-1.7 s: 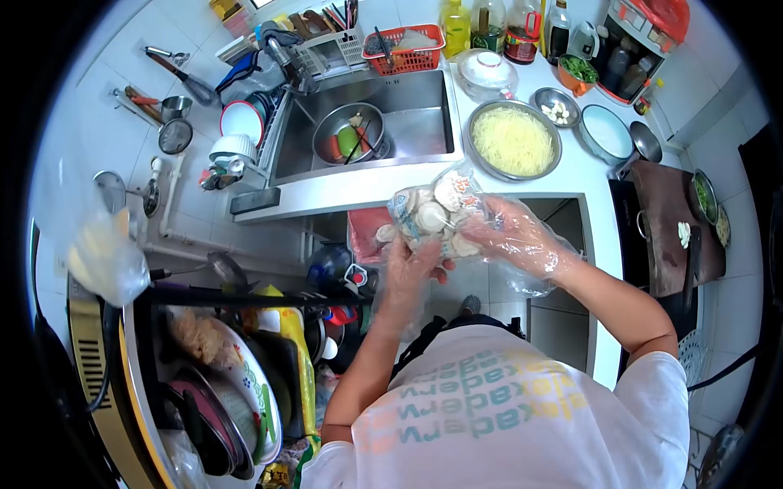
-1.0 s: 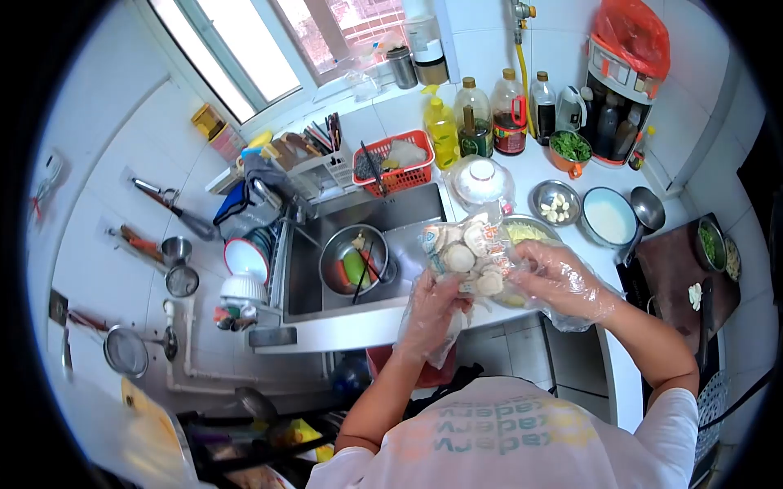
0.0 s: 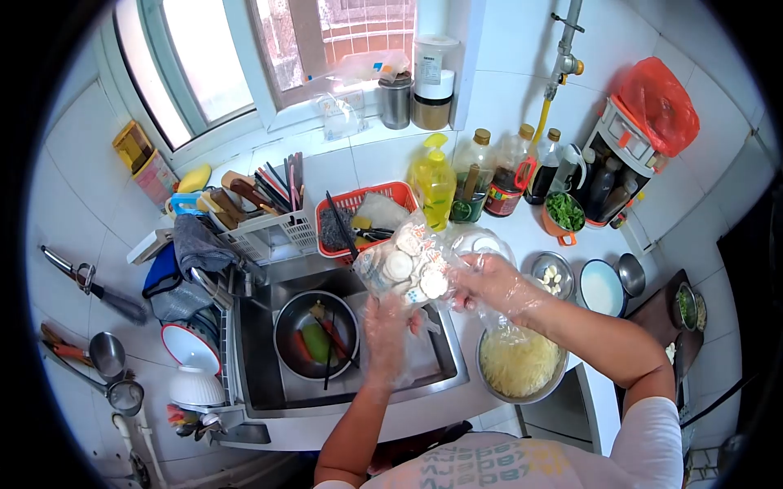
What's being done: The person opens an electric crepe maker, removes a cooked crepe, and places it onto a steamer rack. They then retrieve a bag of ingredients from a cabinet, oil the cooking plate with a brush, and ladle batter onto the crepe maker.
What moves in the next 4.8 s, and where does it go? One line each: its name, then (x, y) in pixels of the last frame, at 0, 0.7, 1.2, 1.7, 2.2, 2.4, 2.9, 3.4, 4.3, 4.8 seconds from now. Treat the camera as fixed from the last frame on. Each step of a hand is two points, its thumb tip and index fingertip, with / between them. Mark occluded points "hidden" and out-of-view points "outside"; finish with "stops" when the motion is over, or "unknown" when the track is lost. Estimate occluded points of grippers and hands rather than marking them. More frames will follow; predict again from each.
clear bag of round white pieces: (407, 263) (431, 27) (314, 115) (295, 135) (290, 143) (296, 137) stops
pair of black chopsticks: (332, 345) (332, 345) (332, 345) (332, 345) (332, 345) (332, 345) (332, 345) (332, 345) (331, 333) (305, 338)
left hand: (394, 297)/(398, 285) (391, 372)/(393, 367) (381, 381)/(373, 373) (383, 390)/(373, 381) (386, 391)/(376, 381) (387, 391)/(377, 381) (383, 388)/(375, 384) (347, 397)/(339, 394) (354, 357)/(347, 359) (296, 374)/(292, 368)
right hand: (449, 273)/(442, 277) (448, 42)/(440, 45) (332, 116)/(328, 119) (301, 134)/(296, 137) (304, 141)/(303, 132) (312, 149)/(313, 145) (311, 152)/(309, 147) (382, 356)/(382, 350) (471, 382)/(467, 379) (481, 386)/(478, 384)

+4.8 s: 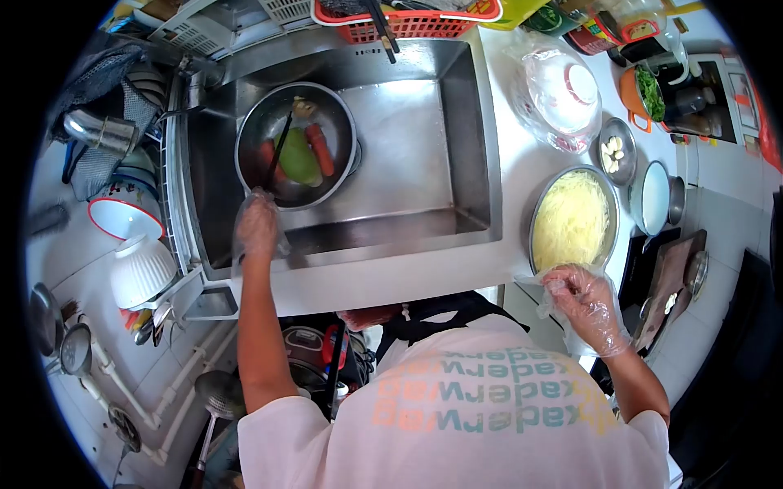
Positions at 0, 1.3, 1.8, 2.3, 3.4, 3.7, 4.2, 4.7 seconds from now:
steel bowl of shredded potato: (573, 221) (588, 239) (595, 239) (601, 237) (629, 257) (629, 257) (629, 257) hidden
plastic-wrapped white bowl: (562, 95) (562, 95) (567, 94) (602, 85) (626, 116) (626, 116) (626, 116) hidden
left hand: (265, 208)/(259, 199) (531, 217)/(520, 203) (561, 113)/(539, 89) (580, 99)/(570, 86) (645, 248)/(629, 253) (657, 318)/(646, 328) (650, 438)/(648, 437) (646, 475)/(642, 465)
right hand: (553, 287)/(547, 282) (593, 286)/(588, 284) (591, 283)/(579, 286) (591, 279)/(578, 281) (598, 271)/(591, 277) (620, 346)/(609, 352) (610, 433)/(608, 423) outside

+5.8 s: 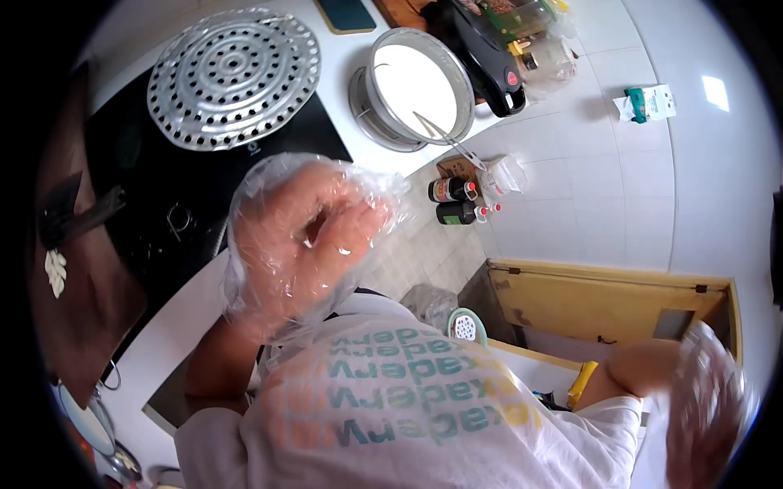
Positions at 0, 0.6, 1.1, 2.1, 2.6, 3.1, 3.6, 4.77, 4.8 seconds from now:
small folded yellow crepe piece: hidden (517, 78) (517, 78) (514, 72) (516, 66) (609, 103) (622, 121) (592, 98) (579, 90)
black crepe maker lid: (480, 51) (480, 51) (480, 51) (480, 53) (476, 54) (477, 51) (474, 53) outside outside
left hand: (380, 206)/(351, 214) (549, 224)/(547, 218) (562, 177)/(566, 171) (525, 113)/(524, 104) (521, 114)/(520, 105) (524, 114)/(521, 105) (520, 115)/(518, 108) outside outside
right hand: (700, 332)/(713, 308) (560, 229)/(560, 222) (568, 193)/(568, 194) (520, 76)/(521, 74) (520, 73)/(520, 71) (608, 99)/(607, 92) (623, 120)/(624, 117) (588, 91)/(585, 87) (579, 85)/(575, 81)

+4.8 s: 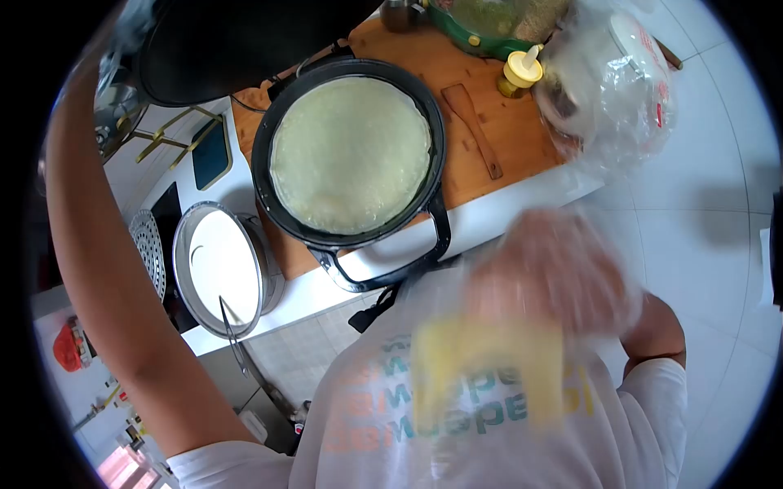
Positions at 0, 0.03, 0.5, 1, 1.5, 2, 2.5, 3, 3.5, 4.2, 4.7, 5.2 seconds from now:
small folded yellow crepe piece: (489, 364) (487, 281) (523, 119) stops
black crepe maker lid: (251, 43) (251, 39) (258, 9) (259, 21) (255, 64) stops
wooden spatula: (471, 128) (471, 128) (471, 128) (471, 128) (484, 120) (412, 193) (399, 230) (425, 101) (449, 141) (444, 141) (399, 159) (397, 178)
large round crepe: (350, 155) (350, 155) (350, 155) (350, 155) (350, 155) (350, 155) (350, 155) (350, 155) (350, 155) (304, 192) (306, 167) (301, 162)
right hand: (489, 318)/(459, 299) (500, 254)/(480, 229) (522, 122)/(523, 125) (498, 157)/(506, 145) (506, 156)/(514, 156) (481, 223)/(465, 189) (464, 241)/(445, 208) (453, 106)/(449, 93) (480, 137)/(476, 125) (466, 154)/(454, 144) (403, 167)/(411, 172) (408, 196)/(414, 202)

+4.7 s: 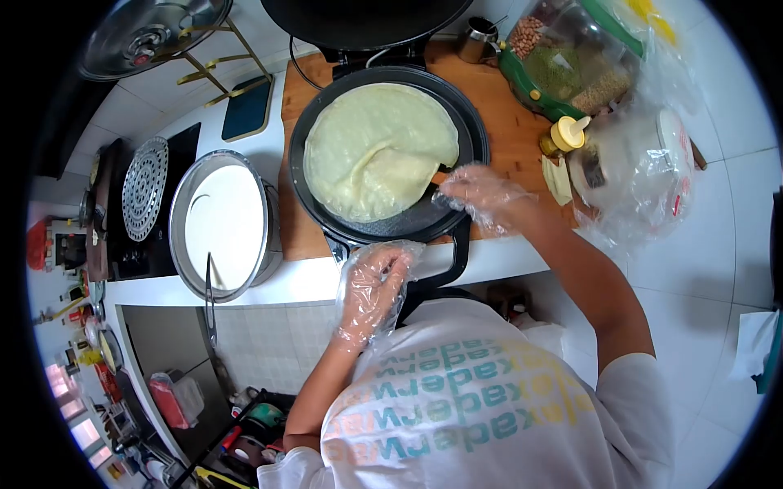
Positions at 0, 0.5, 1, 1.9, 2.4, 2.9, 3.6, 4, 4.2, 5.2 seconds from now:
wooden spatula: (440, 178) (440, 195) hidden hidden (128, 186) (117, 168) (147, 125) (156, 125) (156, 132) (128, 134)
large round crepe: (378, 152) (381, 145) (381, 151) (125, 243) (109, 214) (102, 221) (116, 196) (136, 185) (139, 184) (119, 187)
left hand: (408, 259)/(404, 255) (405, 203)/(402, 186) (415, 216)/(410, 196) (229, 381)/(225, 375) (151, 350)/(148, 347) (115, 270)/(113, 266) (116, 218)/(116, 211) (118, 187)/(116, 179) (125, 182)/(122, 174) (110, 181)/(110, 177)
right hand: (448, 186)/(451, 194) (453, 214)/(455, 221) (440, 205)/(444, 216) (133, 230)/(136, 240) (127, 197)/(125, 191) (114, 195)/(120, 185) (146, 157)/(151, 157) (152, 149)/(161, 144) (154, 149)/(161, 147) (125, 153)/(130, 144)

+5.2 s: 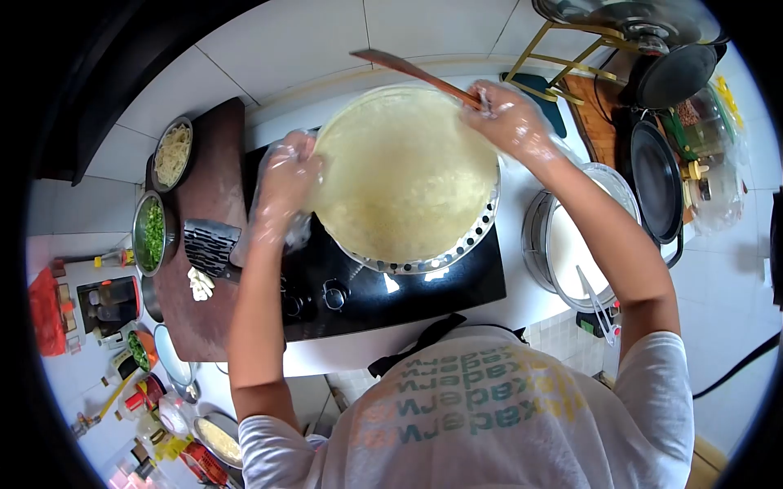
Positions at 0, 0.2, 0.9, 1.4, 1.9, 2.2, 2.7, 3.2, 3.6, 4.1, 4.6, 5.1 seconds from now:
wooden spatula: (418, 75) (437, 78) (495, 120) (471, 122) (509, 115) (493, 125) (480, 125) (485, 101) (484, 109) (471, 119) (490, 107) (440, 181)
large round crepe: (405, 175) (403, 176) (401, 178) (400, 179) (412, 198) (411, 197) (415, 196) (417, 183) (410, 186) stops
left hand: (322, 160)/(310, 153) (320, 155)/(309, 139) (317, 209)/(320, 206) (321, 206)/(317, 204) (325, 213)/(325, 212) (307, 223)/(308, 215) (355, 127)/(343, 128) (360, 105)/(343, 116) (331, 117)/(326, 110) (362, 116)/(354, 119) (314, 106)/(303, 99) (342, 223)/(330, 210)
right hand: (466, 111)/(476, 100) (477, 109)/(480, 100) (498, 172)/(505, 174) (490, 164)/(503, 168) (503, 172)/(510, 171) (502, 178)/(511, 177) (502, 176)/(508, 178) (506, 163)/(510, 163) (506, 155)/(512, 157) (501, 157)/(508, 154) (509, 158)/(522, 150) (475, 230)/(485, 212)

